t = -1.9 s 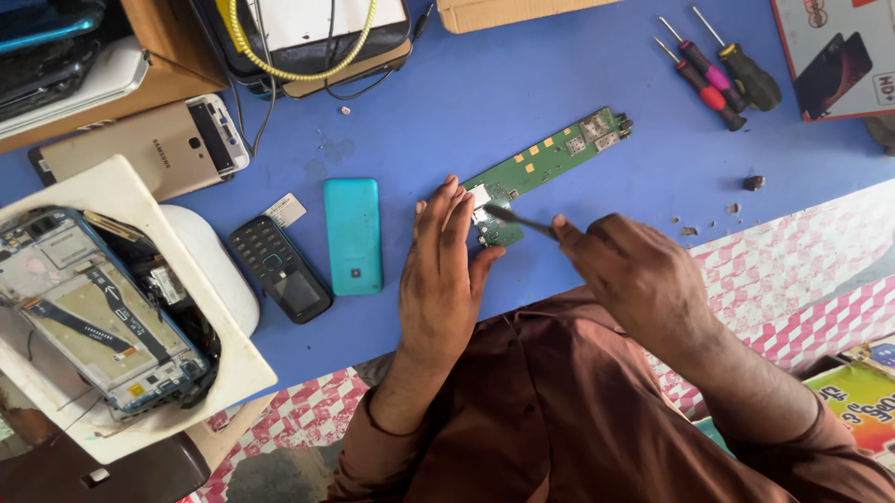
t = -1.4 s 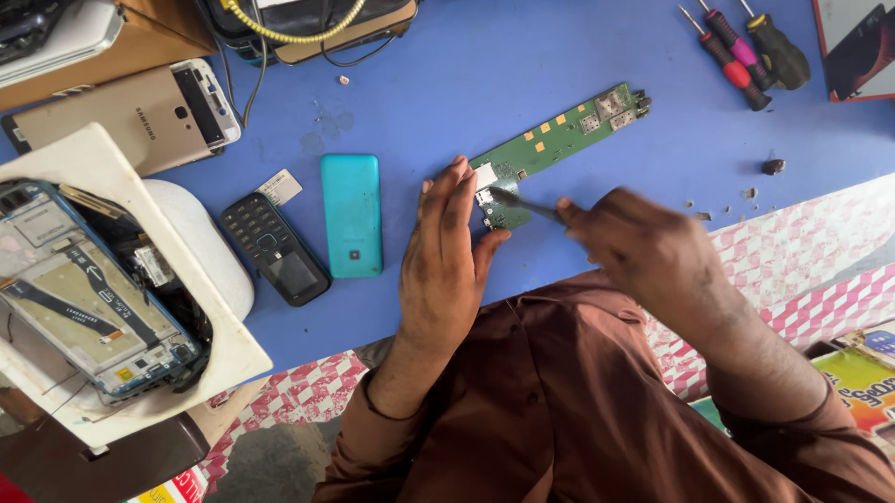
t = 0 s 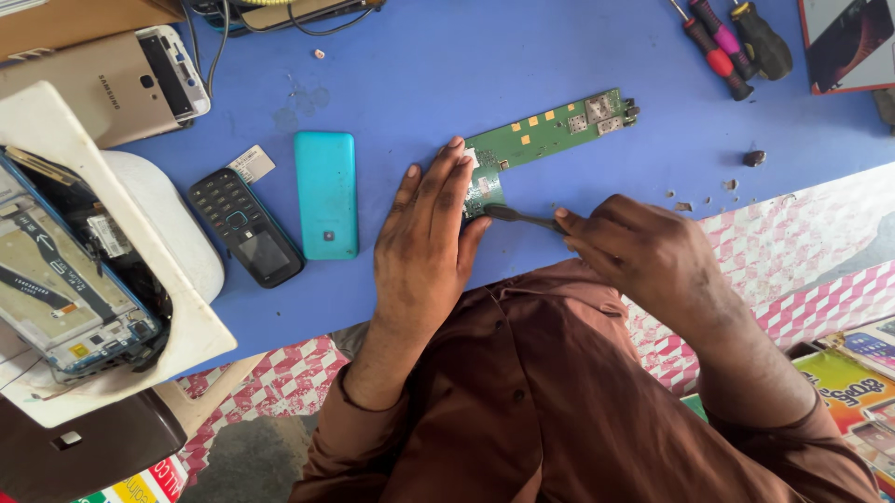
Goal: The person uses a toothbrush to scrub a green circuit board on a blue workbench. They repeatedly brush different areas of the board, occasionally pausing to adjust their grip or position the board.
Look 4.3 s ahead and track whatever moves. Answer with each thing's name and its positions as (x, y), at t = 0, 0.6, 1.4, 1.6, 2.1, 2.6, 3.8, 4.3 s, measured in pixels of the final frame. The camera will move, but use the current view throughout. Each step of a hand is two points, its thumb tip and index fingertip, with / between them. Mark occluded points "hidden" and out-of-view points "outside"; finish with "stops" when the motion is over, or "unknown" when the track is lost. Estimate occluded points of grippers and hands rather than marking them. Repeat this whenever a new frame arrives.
grey and white toothbrush: (564, 226) (554, 224) (543, 215) (594, 162) (587, 182) (629, 168) (646, 118) (646, 118)
left hand: (490, 218)/(464, 158) (498, 214)/(468, 157) (502, 212)/(472, 158) (498, 210)/(469, 158) (498, 213)/(471, 158) (472, 344)/(461, 313) (327, 336)/(331, 337) (310, 312)/(322, 308)
right hand: (562, 242)/(556, 217) (568, 241)/(554, 204) (560, 216)/(558, 196) (592, 182)/(596, 159) (601, 191)/(607, 171) (646, 184)/(664, 152) (575, 291)/(599, 253) (579, 223)/(576, 210)

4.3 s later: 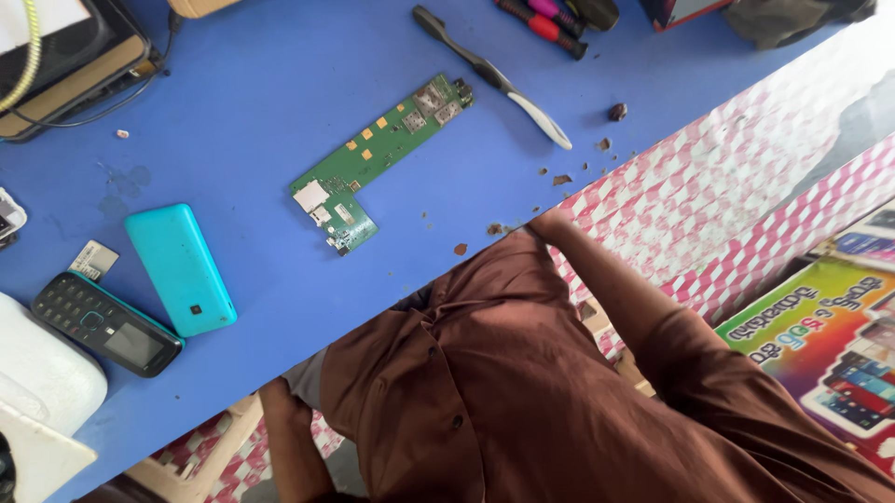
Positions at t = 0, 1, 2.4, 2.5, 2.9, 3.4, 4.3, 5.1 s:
grey and white toothbrush: (494, 77) (494, 77) (494, 77) (494, 77) (512, 73) (501, 131) (499, 133) (492, 130)
green circuit board: (375, 154) (375, 154) (375, 154) (375, 154) (396, 134) stops
left hand: (264, 352)/(282, 342) (421, 224)/(400, 228) (368, 203)/(352, 194) (366, 197)/(342, 181) (384, 188)/(340, 163) (381, 193)/(342, 163) (383, 196)/(344, 164) (382, 201)/(339, 167)
right hand: (498, 186)/(495, 174) (615, 116)/(630, 84) (503, 137)/(507, 115) (519, 109)/(525, 74) (531, 97)/(528, 48) (510, 147)/(483, 105) (518, 165)/(488, 121) (503, 167)/(470, 125)

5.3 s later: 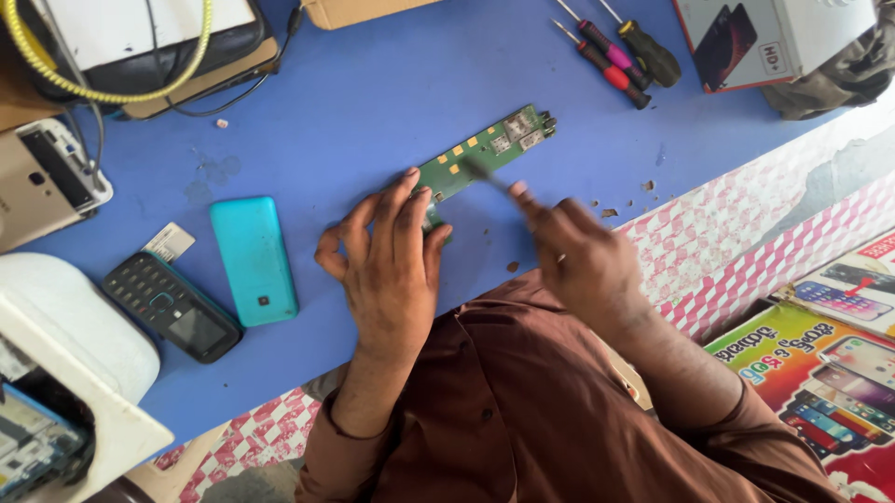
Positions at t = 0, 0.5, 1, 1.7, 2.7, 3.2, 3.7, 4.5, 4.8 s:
grey and white toothbrush: (522, 196) (538, 177) (579, 128) hidden hidden hidden hidden hidden (597, 135)
green circuit board: (464, 166) (465, 172) (469, 162) (466, 146) (475, 160) stops
right hand: (548, 222)/(520, 179) (562, 204)/(539, 171) (581, 151)/(589, 121) (597, 125)/(593, 134) (591, 130)/(591, 144) (588, 135)/(588, 151) (590, 135)/(588, 157) (595, 132)/(590, 150) (596, 143)/(601, 130)

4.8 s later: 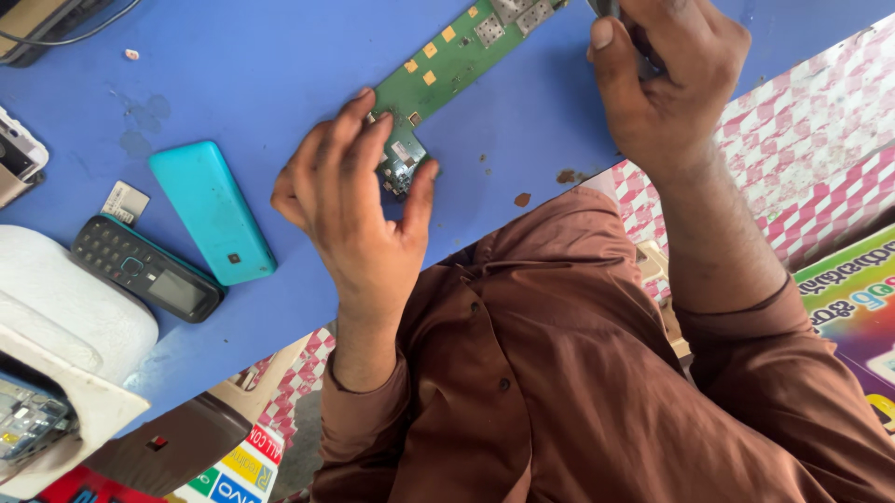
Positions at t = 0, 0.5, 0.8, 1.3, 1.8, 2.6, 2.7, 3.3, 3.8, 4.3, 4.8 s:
grey and white toothbrush: (610, 11) (528, 102) (496, 122) (500, 116) (579, 60) (556, 68) (526, 102) (559, 57) (542, 71) (566, 63) (624, 42)
green circuit board: (441, 73) (450, 73) (458, 61) (460, 57) (462, 61) (459, 65) stops
left hand: (437, 156)/(385, 121) (452, 161)/(413, 121) (454, 154)/(419, 123) (457, 153)/(423, 129) stops
right hand: (608, 24)/(616, 3) (538, 136)/(534, 106) (512, 155)/(498, 110) (514, 156)/(508, 99) (564, 115)/(568, 61) (563, 113)/(555, 62) (554, 121)/(543, 68) (562, 106)/(558, 59) (551, 109)/(545, 58) (580, 83)/(578, 37) (638, 68)/(640, 39)

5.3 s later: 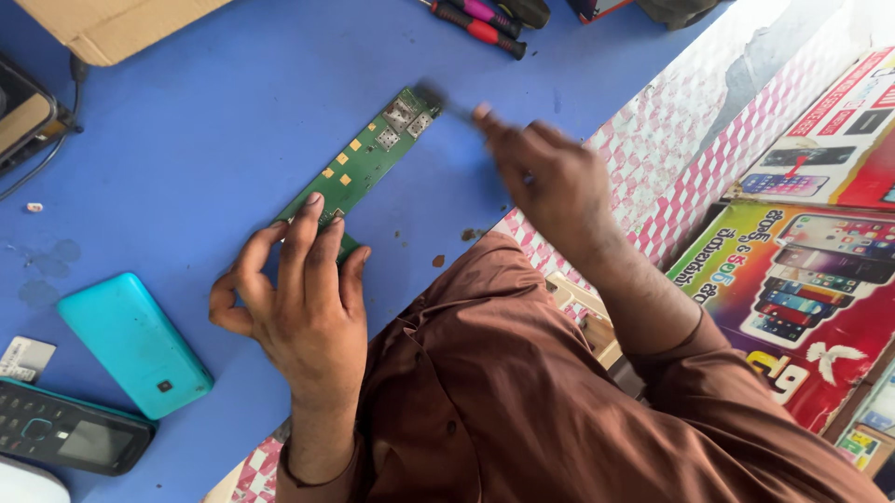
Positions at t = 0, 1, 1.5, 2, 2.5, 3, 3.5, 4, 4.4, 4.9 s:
grey and white toothbrush: (484, 123) (489, 135) (484, 147) (470, 159) (494, 138) (504, 73) (479, 43) (488, 49) stops
green circuit board: (354, 172) (359, 176) (359, 176) (358, 177) (359, 175) (361, 178) (374, 173) stops
left hand: (366, 246)/(335, 231) (366, 248)/(334, 233) (367, 250)/(334, 232) (365, 252)/(331, 232) (367, 251)/(332, 231) (363, 252)/(337, 240) (368, 187)/(349, 165) (371, 52)/(372, 24) (372, 51)/(376, 38) (414, 64)/(416, 57)
right hand: (491, 140)/(487, 118) (495, 141)/(496, 128) (491, 155)/(491, 145) (478, 174)/(468, 145) (508, 141)/(501, 117) (516, 94)/(514, 57) (503, 71)/(503, 51) (508, 68)/(509, 54) (509, 75)/(509, 65) (509, 74)/(512, 62)

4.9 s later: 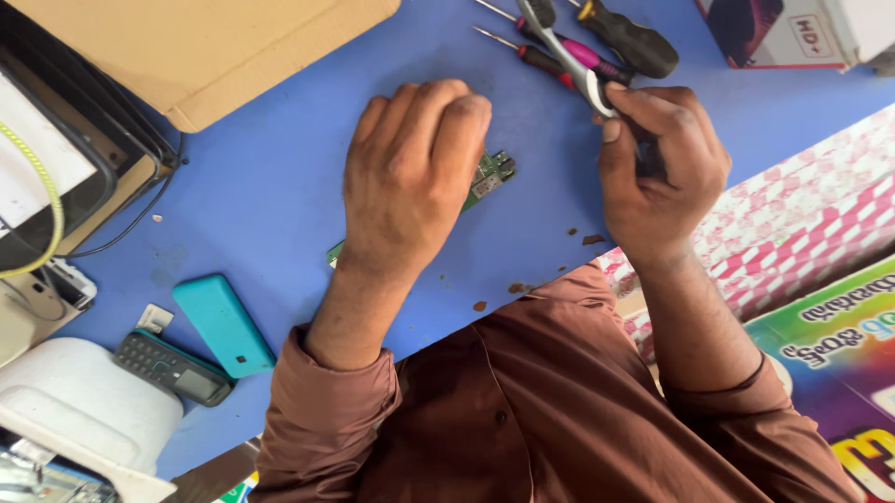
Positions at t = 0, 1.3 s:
left hand: (477, 109)/(475, 112) (518, 165)/(502, 140)

